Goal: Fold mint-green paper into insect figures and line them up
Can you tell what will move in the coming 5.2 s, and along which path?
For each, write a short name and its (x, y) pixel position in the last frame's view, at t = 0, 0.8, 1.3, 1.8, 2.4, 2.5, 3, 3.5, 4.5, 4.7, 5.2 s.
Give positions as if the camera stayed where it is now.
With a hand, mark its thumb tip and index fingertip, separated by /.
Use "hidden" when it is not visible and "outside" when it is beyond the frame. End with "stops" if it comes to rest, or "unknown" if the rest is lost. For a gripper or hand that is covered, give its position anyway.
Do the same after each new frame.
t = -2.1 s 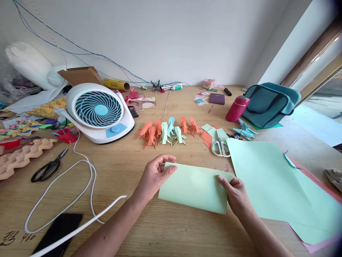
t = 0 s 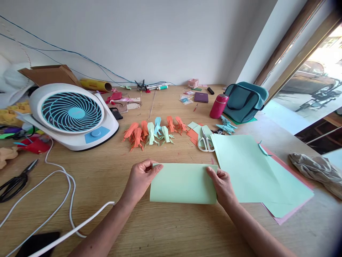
folded mint-green paper sheet: (183, 183) (184, 184) (185, 184) (185, 184) (185, 187) (184, 189) (181, 195) (178, 203) stops
left hand: (164, 165)/(160, 172) (164, 166)/(161, 172) (164, 166)/(160, 173) (164, 166)/(160, 174) (163, 172)/(160, 177) (164, 175)/(161, 179) (168, 182)/(165, 185) (165, 185)/(159, 192) (167, 183)/(165, 187) (167, 185)/(166, 184) (176, 194)/(179, 191)
right hand: (207, 168)/(208, 179) (208, 167)/(207, 177) (208, 167)/(208, 178) (209, 168)/(208, 179) (206, 170)/(209, 182) (205, 171)/(209, 184) (199, 176)/(206, 188) (196, 180)/(196, 184) (184, 200)/(177, 189) stops

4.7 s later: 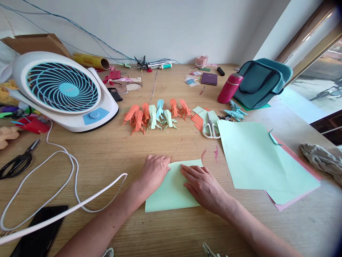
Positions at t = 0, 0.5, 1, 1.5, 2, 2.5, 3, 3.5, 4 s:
left hand: (168, 168)/(168, 168) (177, 178)/(180, 175) (184, 188)/(182, 171) (186, 187)/(185, 168) (187, 189)/(185, 168) (186, 188)/(185, 169) (186, 187)/(185, 169) (180, 182)/(184, 173) (176, 185)/(184, 171)
right hand: (186, 183)/(179, 172) (186, 182)/(179, 172) (196, 193)/(188, 190) (204, 174)/(198, 170) (205, 173)/(198, 168) (205, 172)/(197, 168) (209, 173)/(200, 168) (191, 197)/(183, 192) (190, 211)/(184, 204)

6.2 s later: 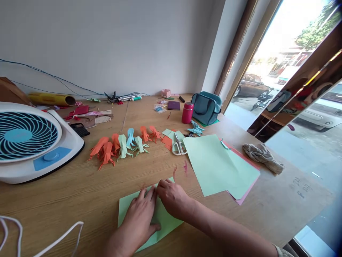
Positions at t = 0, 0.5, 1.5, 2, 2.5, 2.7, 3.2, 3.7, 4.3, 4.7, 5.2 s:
left hand: (154, 226)/(159, 192) (153, 211)/(157, 192) (157, 210)/(158, 192) (161, 213)/(157, 197) (159, 221)/(156, 199) (157, 227)/(157, 207) (160, 252)/(164, 233) outside/(164, 233) outside/(164, 233) outside/(164, 234) outside/(165, 235)
right hand: (163, 197)/(160, 198) (159, 193)/(158, 196) (160, 193)/(159, 196) (152, 181)/(147, 182) (151, 188)/(146, 190) (151, 190)/(146, 190) (148, 197)/(144, 191) stops

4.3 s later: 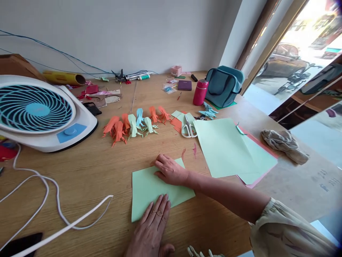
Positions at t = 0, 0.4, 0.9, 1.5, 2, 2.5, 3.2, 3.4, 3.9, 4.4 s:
left hand: (175, 244)/(171, 205) (175, 243)/(171, 206) (175, 241)/(172, 207) (176, 244)/(171, 206) (173, 240)/(172, 206) (176, 246)/(171, 206) (168, 224)/(172, 205) (161, 216)/(171, 205) (163, 209)/(171, 204) (160, 210)/(173, 202)
right hand: (154, 175)/(152, 168) (155, 175)/(152, 169) (154, 175)/(151, 169) (177, 240)/(171, 236) (177, 234)/(168, 224) (181, 213)/(171, 203) (190, 185)/(187, 173) (192, 200)/(185, 191) (170, 229)/(166, 213) (172, 227)/(169, 209)

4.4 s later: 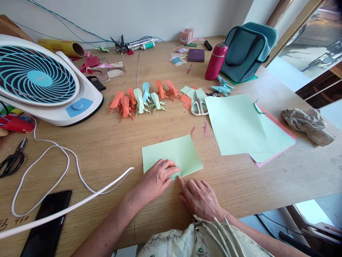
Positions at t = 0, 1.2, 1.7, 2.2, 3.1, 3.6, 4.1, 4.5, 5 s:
folded mint-green paper sheet: (172, 158) (171, 160) (171, 159) (171, 159) (171, 161) (169, 165) (170, 151) (173, 123) (176, 118)
left hand: (170, 178)/(182, 172) (173, 183)/(180, 174) (184, 202)/(182, 176) (178, 209)/(170, 181) (158, 181)/(157, 170) (168, 154)/(161, 144) (168, 139)/(169, 137) (150, 109)/(149, 107) (155, 105)/(159, 108)
right hand: (180, 191)/(178, 178) (176, 159)/(165, 149) (174, 161)/(164, 154) (174, 159)/(164, 154) (174, 159)/(162, 154) (192, 140)/(183, 137) (185, 131)/(185, 124) (198, 109)/(199, 108) (201, 107)/(197, 106)

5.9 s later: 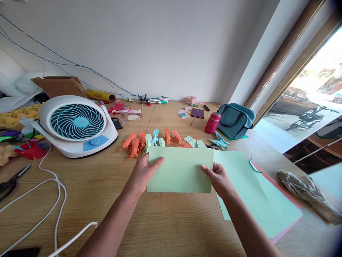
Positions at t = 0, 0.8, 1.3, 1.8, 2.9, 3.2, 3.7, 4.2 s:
folded mint-green paper sheet: (180, 170) (180, 170) (182, 170) (187, 191) (177, 204) (178, 204) (183, 201) (182, 202)
left hand: (166, 157)/(166, 153) (166, 156)/(165, 150) (167, 157)/(167, 152) (171, 178)/(171, 176) (164, 195)/(180, 189) (169, 193)/(182, 190) (171, 196)/(181, 192) (178, 200)/(180, 191)
right hand: (202, 167)/(197, 168) (202, 165)/(197, 167) (204, 164)/(199, 168) (203, 179)/(203, 187) (180, 210)/(176, 191) (182, 215)/(177, 199) outside/(168, 230) outside/(152, 241)

